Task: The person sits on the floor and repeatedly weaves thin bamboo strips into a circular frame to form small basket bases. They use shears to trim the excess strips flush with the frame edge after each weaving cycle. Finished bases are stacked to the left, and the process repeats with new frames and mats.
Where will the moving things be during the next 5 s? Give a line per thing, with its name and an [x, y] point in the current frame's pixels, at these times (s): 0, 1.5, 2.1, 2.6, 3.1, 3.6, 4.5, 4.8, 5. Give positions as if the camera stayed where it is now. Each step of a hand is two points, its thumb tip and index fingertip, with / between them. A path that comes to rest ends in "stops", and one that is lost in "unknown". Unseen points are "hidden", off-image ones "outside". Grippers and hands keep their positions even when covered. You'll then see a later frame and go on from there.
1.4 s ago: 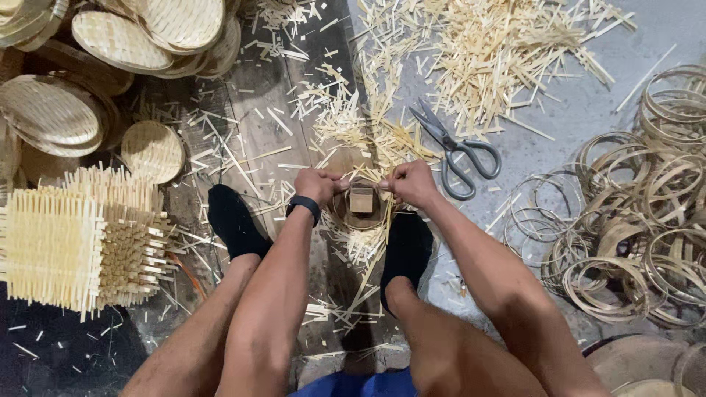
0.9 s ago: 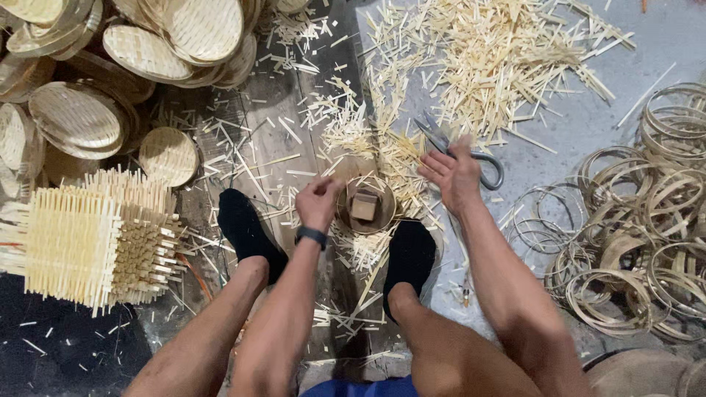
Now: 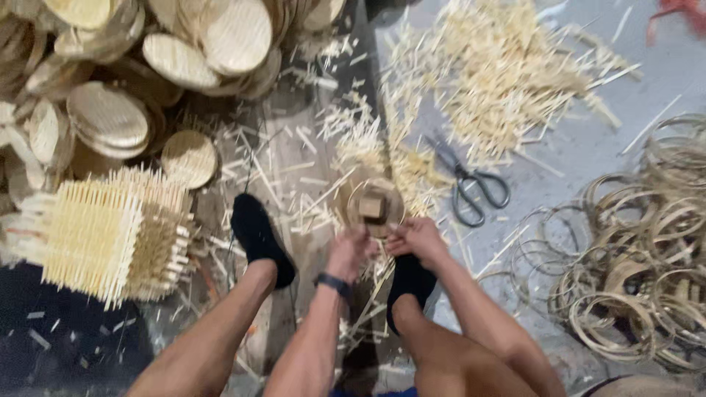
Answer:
round wooden mold with block handle: [372, 206] [400, 215] [394, 214] [414, 239] [402, 230] [395, 203] [394, 200] [394, 197] [388, 195]
round woven bamboo basket base: [372, 208] [388, 208] [386, 210] [330, 159] outside stops
woven bamboo mat: [90, 237] [90, 237] [90, 237] [90, 237] [90, 237] [90, 237] [144, 258] [139, 258] [78, 248]
left hand: [356, 227]/[357, 226] [379, 210]/[374, 206] [373, 196]/[374, 201] [295, 134]/[296, 130] [377, 206]/[378, 211] [243, 209]/[204, 197] [165, 282]/[154, 287] [139, 282]/[132, 286] [71, 254]/[67, 255]
right hand: [394, 226]/[392, 230] [397, 223]/[412, 210] [401, 222]/[406, 218] [431, 232]/[423, 236] [431, 223]/[411, 218] [417, 207]/[411, 203] [414, 205]/[407, 200] [413, 202]/[407, 198] [407, 201]/[402, 201]

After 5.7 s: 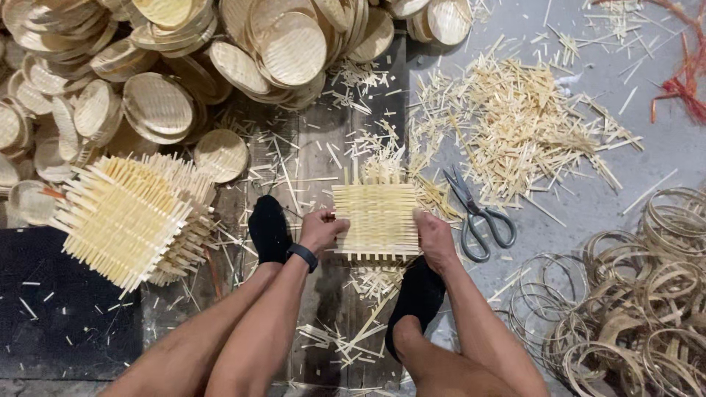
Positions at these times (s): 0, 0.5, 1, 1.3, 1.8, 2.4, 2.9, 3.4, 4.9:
thin bamboo ring: hidden hidden hidden hidden hidden [447, 379] [415, 384] [393, 284] [381, 226]
left hand: [347, 222]/[344, 219] [345, 220]/[340, 214] [328, 205]/[308, 190] [312, 200]/[296, 188] [479, 261]/[485, 232] [397, 275]/[407, 306] [356, 259]/[367, 318] [344, 227]/[356, 240] [353, 222]/[349, 217]
right hand: [410, 218]/[411, 225] [398, 222]/[402, 225] [472, 227]/[478, 221] [582, 268]/[601, 265] [499, 244]/[501, 229] [417, 320]/[435, 310] [384, 336]/[389, 327] [436, 244]/[414, 257] [409, 222]/[413, 216]

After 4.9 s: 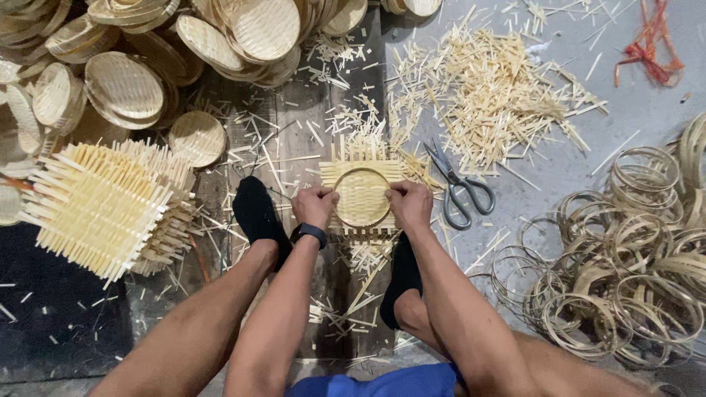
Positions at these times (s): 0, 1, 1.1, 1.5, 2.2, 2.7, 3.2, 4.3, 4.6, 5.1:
large metal shears: [457, 183] [457, 183] [457, 183] [457, 183] [457, 183] [457, 183] [457, 183] [436, 234] [409, 210] [416, 200]
left hand: [334, 194]/[330, 189] [337, 189]/[331, 185] [337, 186]/[332, 185] [340, 184]/[332, 181] [362, 162]/[357, 166] [358, 165]/[352, 170] [365, 200]/[368, 197] [371, 203]/[359, 178] [378, 208]/[362, 186] [375, 213]/[366, 187]
right hand: [389, 191]/[393, 185] [390, 192]/[394, 187] [389, 190]/[393, 186] [393, 183]/[396, 183] [372, 201]/[373, 210] [385, 173]/[388, 187] [514, 171]/[524, 179] [428, 249]/[445, 234] [413, 227]/[432, 219] [430, 209]/[439, 202]

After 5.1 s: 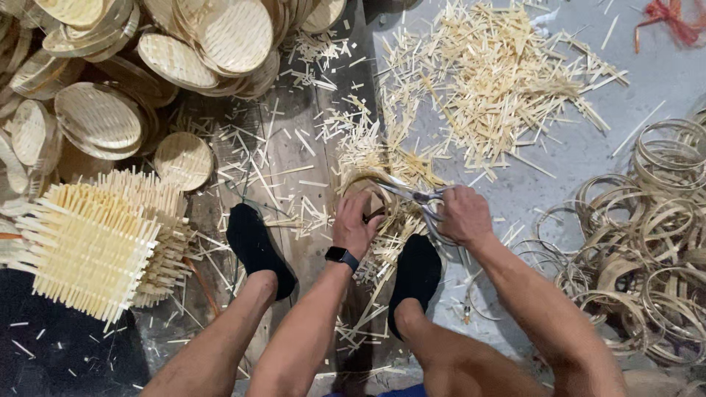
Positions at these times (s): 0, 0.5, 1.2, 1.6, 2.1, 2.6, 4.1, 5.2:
large metal shears: [424, 200] [427, 198] [428, 194] [427, 196] [421, 193] [420, 193] [417, 205] [466, 181]
round wooden mold with block handle: [370, 198] [371, 201] [367, 202] [365, 202] [362, 201] [360, 200] [362, 212] [366, 218]
woven bamboo mat: [368, 193] [370, 196] [366, 198] [364, 198] [361, 198] [360, 198] [361, 209] [365, 218]
thin bamboo ring: [368, 197] [370, 200] [366, 201] [364, 201] [360, 201] [360, 200] [361, 212] [365, 218]
left hand: [380, 218]/[367, 193] [375, 220]/[374, 190] [371, 217]/[371, 193] [375, 221]/[374, 194] [357, 223]/[369, 194] [371, 216]/[368, 187] [374, 227]/[374, 203] [360, 216]/[351, 190]
right hand: [440, 207]/[449, 200] [442, 206]/[452, 198] [437, 206]/[451, 191] [433, 205]/[452, 192] [432, 205]/[450, 192] [429, 205]/[447, 190] [441, 213]/[450, 205] [466, 207]/[486, 187]

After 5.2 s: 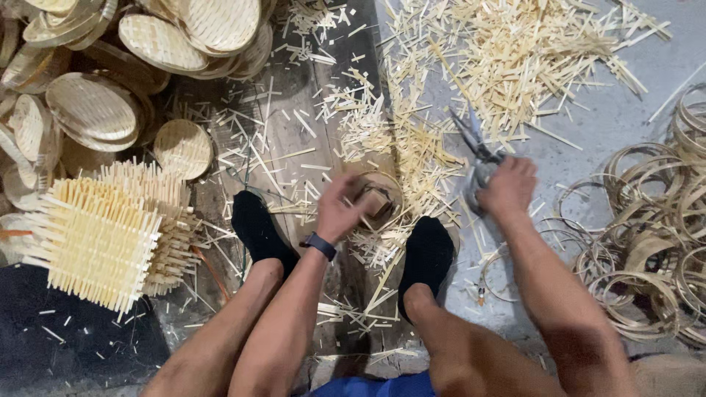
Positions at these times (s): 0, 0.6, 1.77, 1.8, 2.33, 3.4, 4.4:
round wooden mold with block handle: [374, 202] [389, 208] [376, 201] [376, 201] [387, 199] [405, 202] [378, 198]
woven bamboo mat: [374, 202] [388, 206] [376, 202] [376, 202] [375, 198] [231, 104] hidden
thin bamboo ring: [374, 202] [388, 206] [376, 202] [376, 202] [375, 198] [231, 104] hidden
woven bamboo mat: [94, 244] [94, 244] [94, 244] [94, 244] [94, 244] [94, 244] [119, 256]
left hand: [368, 200]/[358, 173] [368, 195]/[361, 191] [359, 211]/[364, 214] [359, 210]/[364, 214] [355, 219]/[354, 195] [195, 118]/[217, 108] [213, 240]/[140, 205]
right hand: [481, 184]/[504, 161] [403, 193]/[407, 193] [401, 200]/[406, 203] [401, 200]/[407, 204] [384, 210]/[400, 196] [419, 203]/[412, 214] [398, 202]/[392, 206]

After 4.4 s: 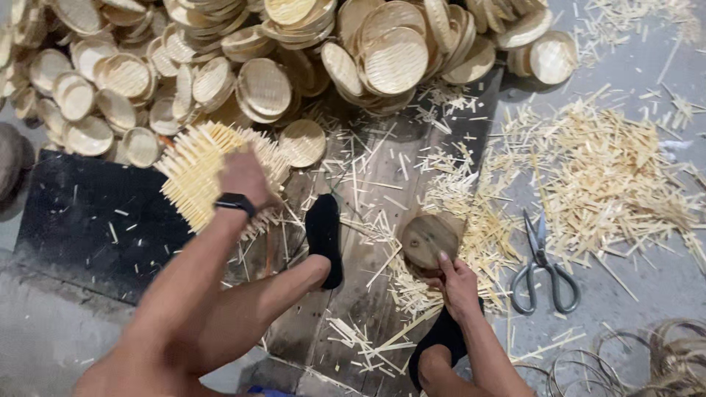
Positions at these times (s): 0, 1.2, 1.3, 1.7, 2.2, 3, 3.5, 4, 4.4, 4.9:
woven bamboo mat: [210, 176] [370, 129] [422, 204] [429, 230] [433, 227] [445, 233] stops
thin bamboo ring: hidden hidden hidden hidden hidden hidden [596, 332] [480, 334] [471, 313] [468, 272]
left hand: [281, 204]/[250, 148] [369, 180]/[379, 174] [414, 247]/[423, 243] [402, 227]/[390, 211] [396, 224]/[387, 218] [419, 214]/[410, 193] [503, 236]/[501, 235] [485, 240]/[466, 282] [477, 242]/[486, 273] [460, 218]/[456, 237]
right hand: [442, 255]/[433, 257] [486, 247]/[461, 242] [490, 246]/[456, 244] [447, 246]/[452, 245] [456, 242]/[472, 238] [612, 360]/[611, 354] [610, 321]/[608, 312] [470, 292]/[486, 297] [469, 281]/[477, 270] [518, 253]/[493, 261]

